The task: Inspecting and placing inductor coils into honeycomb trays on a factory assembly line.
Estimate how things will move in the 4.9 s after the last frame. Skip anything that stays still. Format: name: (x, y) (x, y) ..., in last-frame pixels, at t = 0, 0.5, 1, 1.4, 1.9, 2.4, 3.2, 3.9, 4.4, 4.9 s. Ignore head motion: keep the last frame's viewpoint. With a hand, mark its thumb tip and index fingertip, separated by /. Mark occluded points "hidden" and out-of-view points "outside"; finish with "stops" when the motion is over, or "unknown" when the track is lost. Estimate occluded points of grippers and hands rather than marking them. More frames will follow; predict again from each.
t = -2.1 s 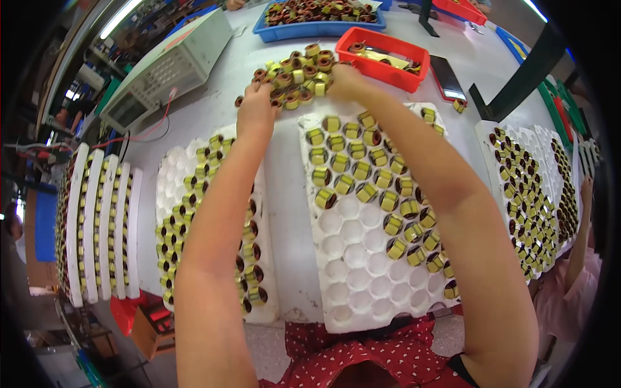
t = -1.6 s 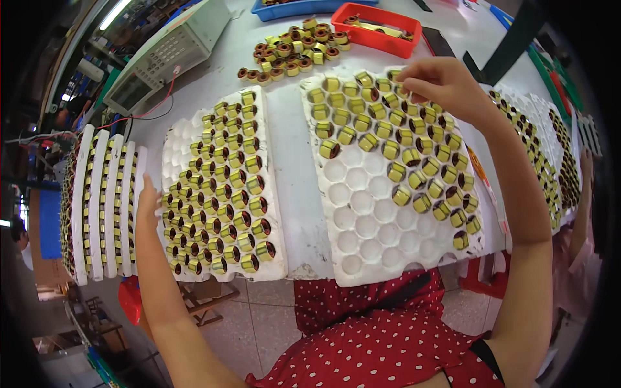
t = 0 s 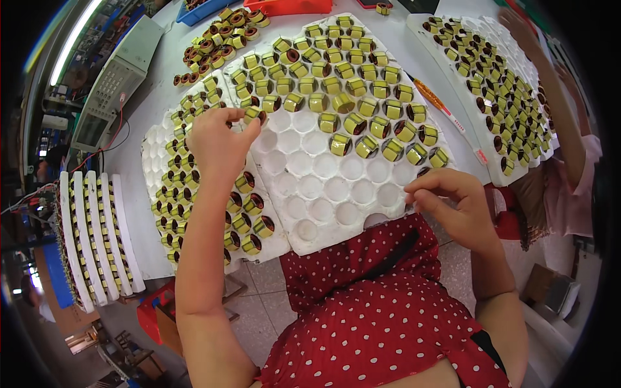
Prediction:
yellow-taped copper inductor coil: (254, 115) (339, 214) (341, 225) (325, 239) (299, 223) (134, 156) (174, 129) hidden hidden hidden
yellow-taped copper inductor coil: (249, 102) (249, 102) (249, 102) (249, 102) (249, 102) (249, 102) (249, 102) (249, 102) (330, 182) (344, 206)
left hand: (258, 126)/(242, 119) (319, 218)/(328, 206) (334, 238)/(336, 207) (320, 253)/(321, 208) (291, 240)/(287, 208) (130, 159)/(128, 157) (178, 129)/(171, 135) (255, 111)/(233, 107) (311, 189)/(311, 171) (327, 226)/(324, 206)
right hand: (420, 198)/(412, 192) (356, 226)/(342, 197) (357, 241)/(351, 209) (388, 308)/(372, 224) outside outside (473, 203)/(410, 216) (417, 237)/(392, 246) (368, 210)/(356, 178) (359, 220)/(348, 189)

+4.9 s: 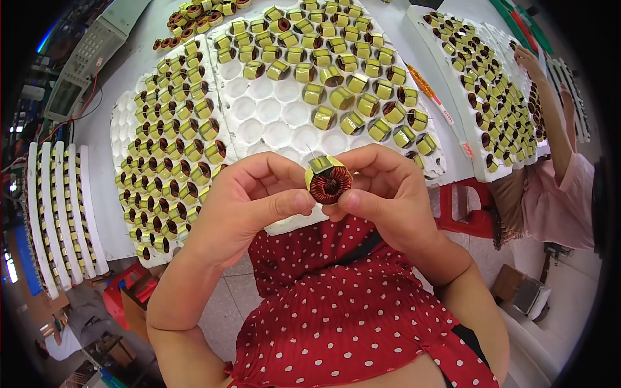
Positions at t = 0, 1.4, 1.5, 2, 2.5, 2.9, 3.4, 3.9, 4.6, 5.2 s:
yellow-taped copper inductor coil: (328, 180) (313, 186) (315, 183) (295, 194) (284, 184) (121, 128) (126, 104) (131, 102) stops
yellow-taped copper inductor coil: (253, 70) (253, 70) (253, 70) (253, 70) (253, 70) (253, 70) (253, 70) (253, 70) (257, 64) (311, 178)
left hand: (306, 202)/(303, 180) (305, 201)/(305, 164) (311, 210)/(312, 159) (279, 208)/(295, 165) (274, 195)/(287, 156) (131, 124)/(140, 111) (138, 101)/(129, 103) (128, 103)/(117, 103) (252, 72)/(240, 71) (287, 185)/(297, 169)
right hand: (345, 197)/(332, 163) (329, 203)/(330, 173) (332, 194)/(334, 171) (316, 207)/(315, 181) (310, 199)/(306, 178) (331, 198)/(328, 192) (344, 204)/(341, 199) (337, 213)/(334, 207) (356, 206)/(357, 198) (328, 191)/(316, 160)

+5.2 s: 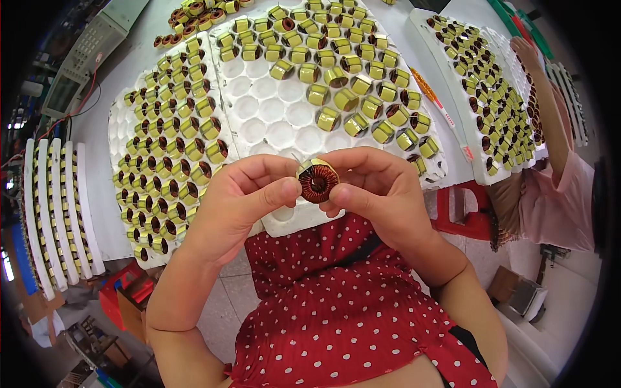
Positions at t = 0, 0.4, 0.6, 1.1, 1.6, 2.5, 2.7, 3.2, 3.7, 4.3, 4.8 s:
yellow-taped copper inductor coil: (317, 180) (305, 200) (307, 215) (302, 217) (299, 218) (301, 228) (301, 224) (295, 214) (117, 125) (135, 110) hidden
left hand: (293, 187)/(302, 171) (305, 226)/(309, 171) (291, 233)/(303, 180) (279, 229)/(297, 188) (275, 232)/(288, 193) (283, 248)/(292, 182) (284, 241)/(292, 182) (279, 227)/(289, 180) (117, 131)/(112, 120) (138, 116)/(128, 112) (243, 64)/(228, 60)
right hand: (335, 194)/(322, 163) (320, 219)/(322, 199) (309, 233)/(314, 189) (309, 236)/(311, 195) (313, 243)/(311, 197) (306, 248)/(314, 197) (308, 241)/(309, 202) (307, 227)/(304, 201) (334, 194)/(330, 188) (333, 200)/(331, 194) (329, 207)/(326, 199)

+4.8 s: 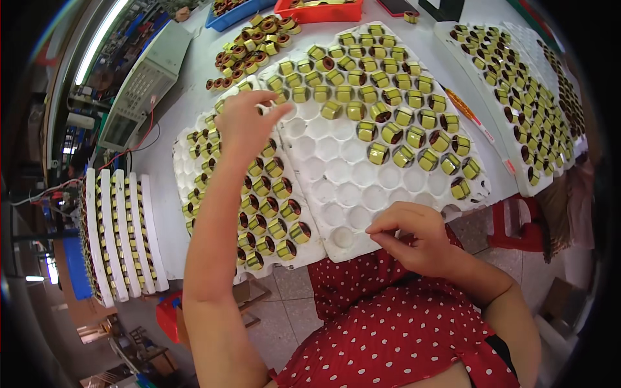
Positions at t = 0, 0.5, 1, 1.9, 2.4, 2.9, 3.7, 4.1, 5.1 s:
yellow-taped copper inductor coil: (300, 94) (298, 94) (361, 207) (354, 247) (353, 254) (345, 254) (348, 252) (355, 269) (174, 164)
left hand: (290, 107)/(276, 104) (300, 102)/(283, 102) (345, 215)/(348, 198) (341, 265)/(350, 218) (335, 270)/(345, 233) (339, 276)/(339, 234) (357, 279)/(327, 249) (350, 292)/(327, 260) (168, 164)/(168, 167)
right hand: (380, 236)/(376, 229) (391, 238)/(390, 231) (377, 223)/(365, 187) (358, 270)/(363, 228) (355, 278)/(361, 239) (351, 274)/(353, 248) (362, 272)/(362, 249) (367, 288)/(351, 245) (366, 238)/(357, 236)

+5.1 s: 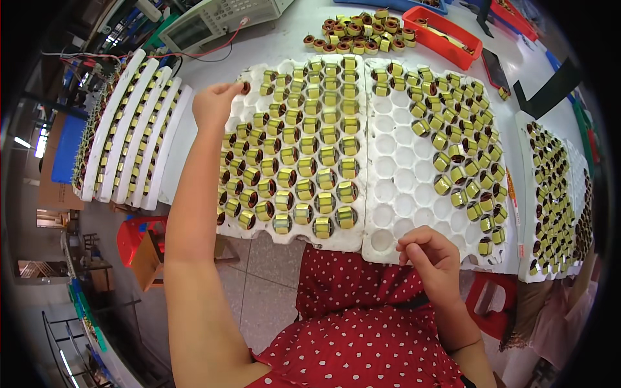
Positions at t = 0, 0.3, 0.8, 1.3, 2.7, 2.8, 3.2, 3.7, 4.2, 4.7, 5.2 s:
yellow-taped copper inductor coil: (242, 88) (250, 98) stops
yellow-taped copper inductor coil: (421, 127) (421, 127) (421, 127) (424, 126) (422, 239) (420, 241) (414, 248) (410, 253) (407, 243) (259, 103) (242, 114)
left hand: (239, 84)/(233, 87) (249, 98)/(245, 100) (302, 67)/(294, 61) (418, 132)/(407, 117) (409, 248)/(409, 235) (403, 246)/(405, 235) (405, 261)/(417, 226) (398, 254)/(397, 229) (391, 250)/(399, 225) (260, 113)/(252, 102) (245, 116)/(236, 118)
right hand: (409, 249)/(403, 245) (404, 251)/(398, 246) (395, 256)/(389, 251) (411, 257)/(405, 252) (424, 254)/(427, 219) (421, 259)/(423, 224) (410, 265)/(430, 238) (406, 270)/(427, 242) (407, 257)/(425, 240) (422, 243)/(427, 234) (414, 241)/(416, 236)

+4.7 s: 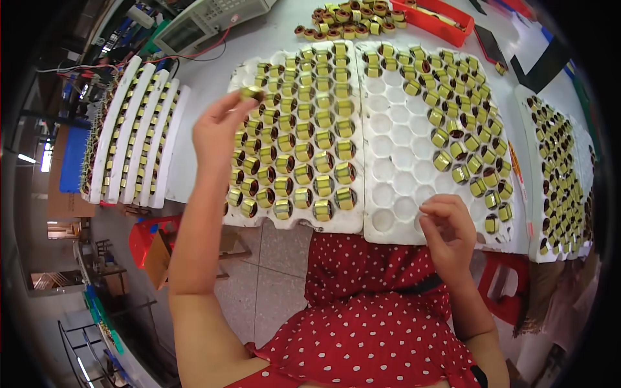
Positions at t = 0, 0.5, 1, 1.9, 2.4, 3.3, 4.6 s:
yellow-taped copper inductor coil: (251, 95) (238, 108) hidden hidden (261, 109) stops
yellow-taped copper inductor coil: (411, 87) (411, 87) (411, 87) (430, 98) (417, 201) (408, 227) (397, 223)
left hand: (251, 104)/(243, 95) (241, 110)/(233, 113) (234, 77)/(222, 72) (417, 90)/(419, 93) (412, 195)/(410, 187) (397, 243)/(405, 193) (383, 221)/(399, 202)
right hand: (424, 221)/(427, 211) (416, 220)/(416, 213) (411, 222)/(414, 216) (425, 217)/(423, 207) (428, 219)/(419, 189) (400, 251)/(424, 213) (396, 242)/(412, 220)

